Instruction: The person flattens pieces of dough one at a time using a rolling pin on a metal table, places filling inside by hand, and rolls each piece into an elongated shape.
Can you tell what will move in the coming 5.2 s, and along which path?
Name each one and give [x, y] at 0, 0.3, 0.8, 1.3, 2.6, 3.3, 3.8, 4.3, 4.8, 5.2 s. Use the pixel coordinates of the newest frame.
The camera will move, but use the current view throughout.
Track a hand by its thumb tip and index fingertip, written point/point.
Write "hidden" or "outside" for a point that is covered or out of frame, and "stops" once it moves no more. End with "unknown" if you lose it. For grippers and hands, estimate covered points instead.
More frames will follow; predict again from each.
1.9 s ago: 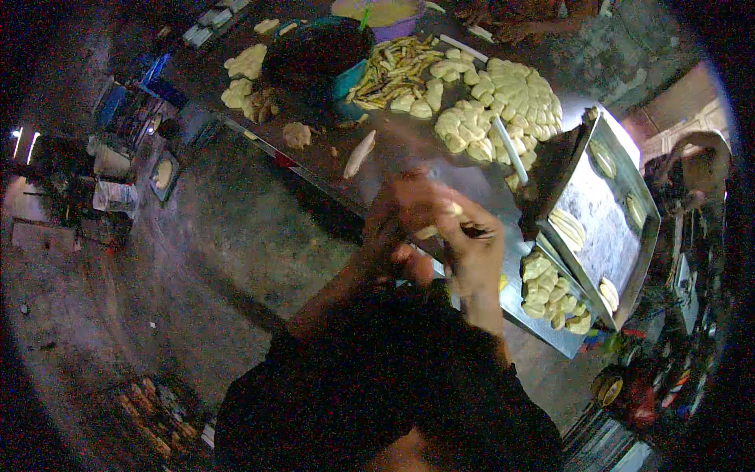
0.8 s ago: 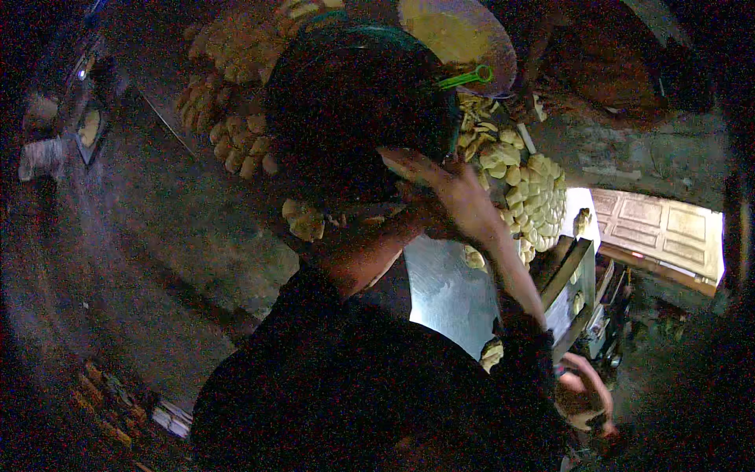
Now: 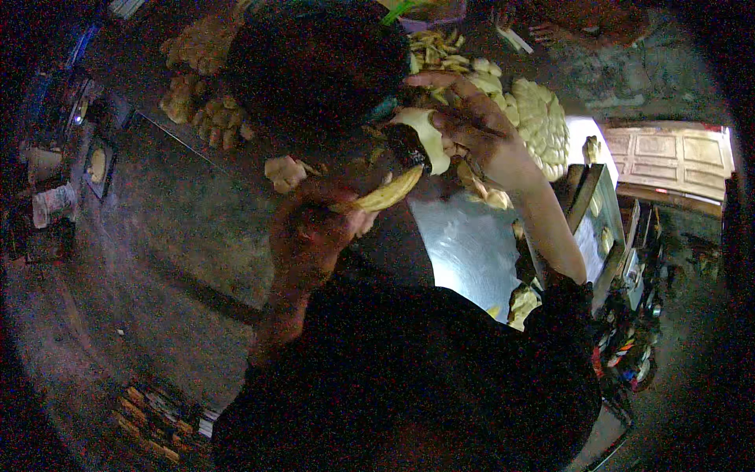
pale dough piece: [425, 138] [512, 269] [529, 354] [541, 365] [434, 251] [435, 240] [440, 241] [444, 246] stops
white rolling pin: [524, 198] [524, 198] [524, 198] [524, 198] [524, 198] [524, 198] [517, 182] [450, 246] [462, 214] [466, 236]
yellow banana slice: [389, 191] [485, 269] [517, 341] [535, 349] hidden hidden hidden hidden hidden hidden
left hand: [360, 212]/[355, 197] [448, 259]/[453, 220] [516, 330]/[517, 315] [522, 353]/[519, 330] [437, 237]/[436, 201] [425, 221]/[413, 183] [427, 217]/[409, 186] [429, 228]/[421, 216] [442, 214]/[444, 196] [462, 217]/[462, 203]
right hand: [435, 122]/[411, 91] [524, 248]/[518, 211] [528, 348]/[529, 327] [530, 370]/[550, 347] [442, 249]/[470, 244] [444, 241]/[471, 243] [511, 194]/[525, 191] [452, 242]/[454, 221] [471, 215]/[498, 194] [485, 242]/[510, 238]

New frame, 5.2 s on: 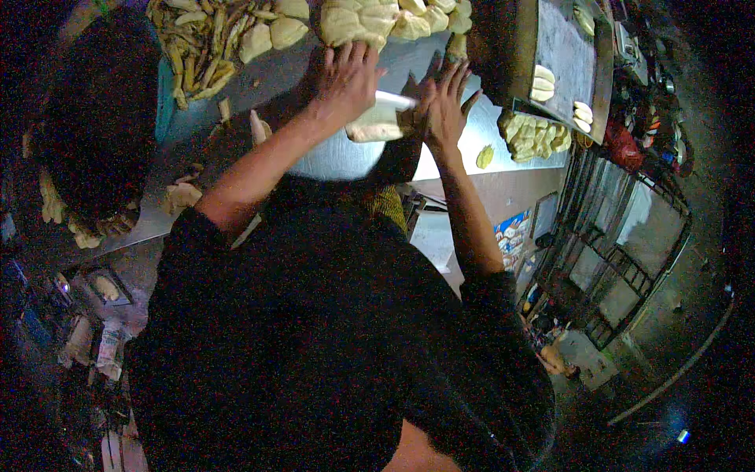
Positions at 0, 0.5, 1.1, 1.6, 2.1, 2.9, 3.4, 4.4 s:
white rolling pin: [392, 100] [374, 107] [380, 154] [372, 102] [378, 61] [375, 162] [373, 74] [450, 29]
left hand: [380, 76]/[370, 61] [354, 79]/[339, 60] [349, 148]/[327, 125] [338, 71]/[319, 66] [357, 64]/[343, 63] [348, 156]/[326, 137] [331, 29]/[302, 20] [337, 137]/[332, 125]
right hand: [428, 85]/[458, 64] [409, 59]/[434, 37] [411, 118]/[426, 89] [410, 55]/[430, 26] [414, 26]/[450, 7] [405, 117]/[424, 87] [408, 23]/outside [376, 136]/[371, 122]

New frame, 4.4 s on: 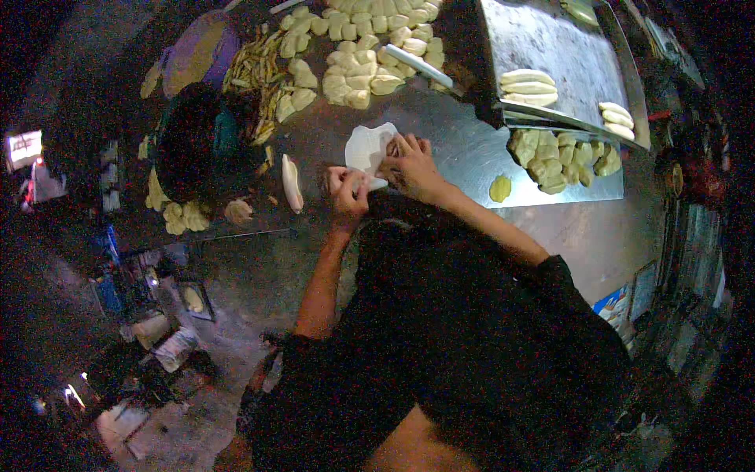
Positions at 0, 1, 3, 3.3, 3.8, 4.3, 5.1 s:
pale dough piece: [369, 153] [363, 122] [287, 192] stops
pale dough piece: hidden hidden hidden hidden hidden [245, 234] [339, 237]
irregular lump of dough: [238, 211] [238, 211] [238, 211] [238, 211] [253, 224] [234, 219] [230, 223]
left hand: [363, 183]/[359, 173] [375, 134]/[373, 129] [241, 257]/[241, 250] [228, 252]/[222, 244] [248, 217]/[242, 203] [241, 229]/[239, 215] [336, 263]/[314, 232]
right hand: [390, 179]/[384, 166] [377, 122]/[372, 118] [376, 190]/[382, 157] [270, 220]/[262, 211] [240, 227]/[242, 222] [244, 243]/[242, 238] [349, 238]/[331, 210]

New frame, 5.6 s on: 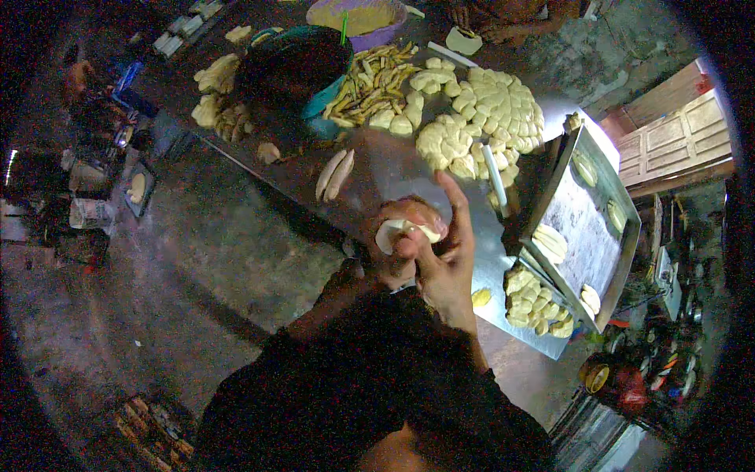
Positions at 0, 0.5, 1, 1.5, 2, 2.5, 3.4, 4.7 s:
pale dough piece: [403, 231] [379, 105] [352, 94] [324, 83] [459, 220] [536, 290] [429, 168] [427, 214]
yellow banana slice: hidden hidden hidden [315, 119] [440, 217] [523, 276] hidden hidden
left hand: [426, 238]/[430, 202] [401, 106]/[399, 93] [421, 119]/[419, 111] [304, 133]/[302, 126] [403, 168]/[458, 193] [517, 271]/[514, 254] [420, 187]/[435, 165] [416, 206]/[404, 165]
right hand: [412, 229]/[446, 181] [389, 115]/[399, 93] [313, 111]/[312, 110] [341, 76]/[330, 71] [479, 209]/[476, 183] [520, 297]/[540, 262] [446, 183]/[450, 174] [436, 215]/[462, 216]

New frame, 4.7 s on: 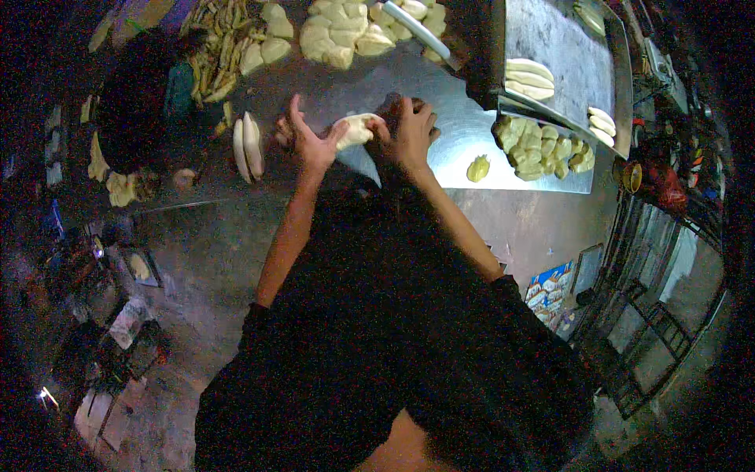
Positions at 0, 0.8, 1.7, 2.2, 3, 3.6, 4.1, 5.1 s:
pale dough piece: [356, 130] [362, 125] [362, 125] [362, 125] [362, 125] [362, 125] [362, 125] [362, 102]
white rolling pin: [416, 31] [355, 86] [348, 127] [374, 89] [366, 152] [365, 97] [352, 79] [429, 30]
left hand: [342, 123]/[296, 94] [308, 118]/[284, 110] [354, 129]/[346, 108] [368, 84]/[354, 79] [348, 150]/[327, 125] [341, 70]/[323, 64] [320, 75]/[320, 75] [344, 121]/[333, 91]
right hand: [369, 120]/[400, 100] [396, 95]/[392, 78] [383, 143]/[377, 107] [404, 67]/[427, 38] [408, 127]/[420, 101] [410, 60]/[430, 34] [395, 89]/[389, 72] [395, 102]/[395, 78]

